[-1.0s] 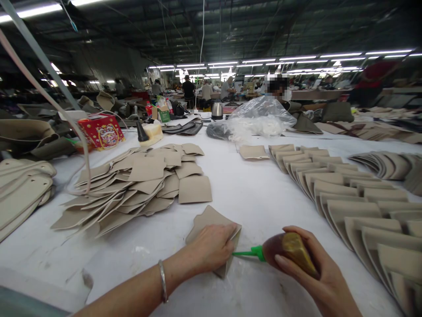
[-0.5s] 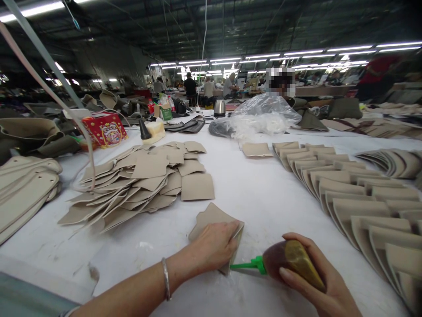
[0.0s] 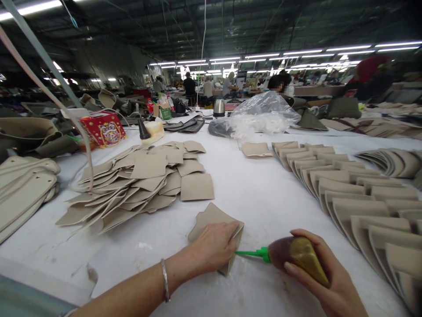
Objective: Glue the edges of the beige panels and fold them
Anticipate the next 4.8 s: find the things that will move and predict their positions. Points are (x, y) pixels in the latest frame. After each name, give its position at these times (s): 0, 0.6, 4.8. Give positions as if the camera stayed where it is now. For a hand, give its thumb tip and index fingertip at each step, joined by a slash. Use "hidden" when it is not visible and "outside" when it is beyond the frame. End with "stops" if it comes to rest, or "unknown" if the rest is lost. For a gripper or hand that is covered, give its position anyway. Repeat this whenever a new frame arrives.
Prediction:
glue bottle with green nozzle: (291, 257) (288, 265) hidden
beige panel: (216, 233) (215, 232) (264, 150)
left hand: (232, 238)/(240, 236) (232, 238)/(242, 232) (241, 183)/(236, 175)

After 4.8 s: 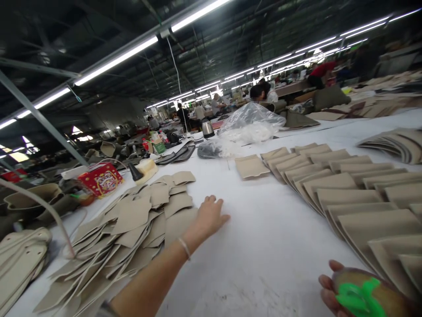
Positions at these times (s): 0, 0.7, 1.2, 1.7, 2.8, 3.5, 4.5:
glue bottle with green nozzle: hidden hidden (357, 295) (354, 300) (278, 299) (266, 289) (271, 289)
beige panel: (179, 225) (154, 235) (198, 276) (199, 272) (191, 286) (190, 286) (191, 282)
left hand: (229, 214)/(224, 205) (167, 239)/(177, 235) (182, 300)/(186, 276) (191, 309)/(197, 296) (208, 287)/(227, 284) (211, 290)/(220, 295) (214, 292)/(223, 290)

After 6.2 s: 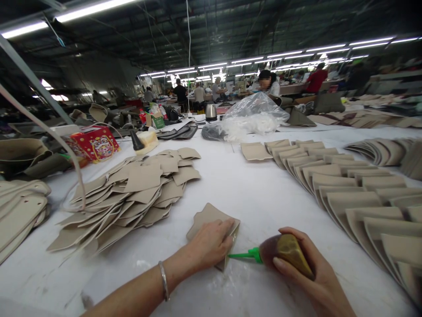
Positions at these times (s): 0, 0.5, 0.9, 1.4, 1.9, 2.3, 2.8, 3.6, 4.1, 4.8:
glue bottle with green nozzle: (282, 255) (278, 262) (281, 252) (286, 232) (286, 230) (311, 231) (329, 228) (335, 231) (325, 227) (328, 227)
beige panel: (213, 232) (213, 232) (214, 232) (214, 230) (215, 229) (220, 236) (228, 185) (262, 151) stops
beige panel: (187, 175) (187, 175) (187, 175) (187, 175) (187, 175) (187, 175) (187, 175) (187, 175) (187, 175) (218, 236)
left hand: (231, 237)/(236, 224) (230, 237)/(235, 224) (230, 237)/(235, 225) (230, 236)/(238, 226) (230, 235)/(238, 225) (217, 221)/(216, 212) (214, 188)/(205, 191) (263, 160)/(260, 163) (188, 180)/(188, 177) (214, 234)/(212, 221)
right hand: (277, 254)/(281, 235) (275, 256)/(278, 236) (276, 249)/(281, 231) (281, 231)/(289, 216) (281, 231)/(289, 216) (319, 223)/(310, 217) (342, 222)/(325, 213) (353, 222)/(322, 214) (340, 219)/(322, 211) (334, 223)/(329, 210)

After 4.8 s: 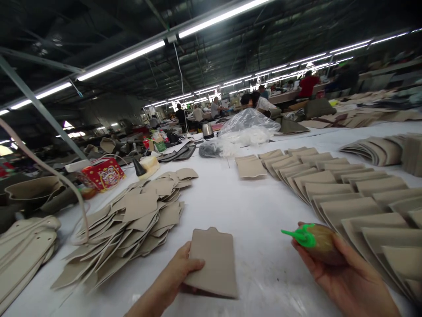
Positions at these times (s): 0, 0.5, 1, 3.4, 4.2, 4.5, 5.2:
glue bottle with green nozzle: (319, 243) (314, 242) (314, 243) (317, 242) (315, 243) (314, 244) (287, 255)
beige panel: (212, 262) (217, 264) (217, 264) (216, 255) (213, 253) (212, 247) (211, 256)
left hand: (204, 259)/(207, 244) (208, 302)/(217, 272) (202, 297)/(217, 283) unknown
right hand: (324, 238)/(316, 224) (325, 240)/(318, 227) (324, 240)/(316, 226) (328, 235)/(317, 226) (325, 233)/(313, 229) (322, 233)/(312, 228) (278, 256)/(286, 232)

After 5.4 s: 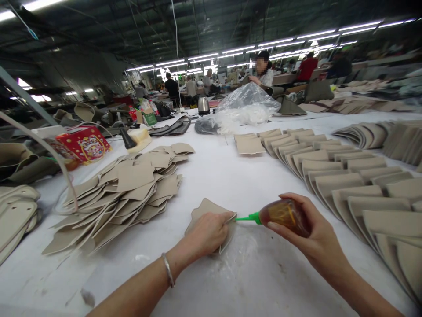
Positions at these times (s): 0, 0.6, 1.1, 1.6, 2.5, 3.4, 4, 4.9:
glue bottle with green nozzle: (282, 217) (277, 218) (280, 221) (283, 221) (279, 231) (279, 242) (278, 244) (283, 221)
left hand: (226, 224)/(237, 216) (229, 228)/(233, 224) (230, 228)/(235, 221) stops
right hand: (271, 220)/(281, 199) (266, 220)/(276, 200) (269, 219)/(279, 203) (272, 222)/(283, 204) (273, 229)/(279, 214) (272, 241)/(276, 224) (272, 243)/(276, 224) (275, 224)/(282, 208)

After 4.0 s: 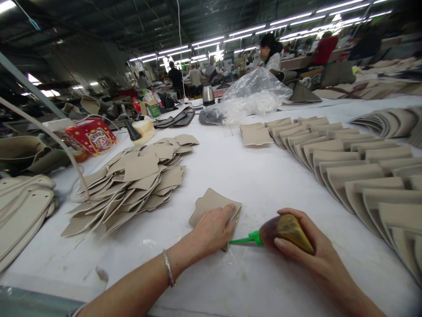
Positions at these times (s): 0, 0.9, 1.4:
glue bottle with green nozzle: (282, 234) (288, 212) (288, 207)
right hand: (276, 233)/(280, 215) (280, 214)/(288, 200) (281, 207)/(290, 193)

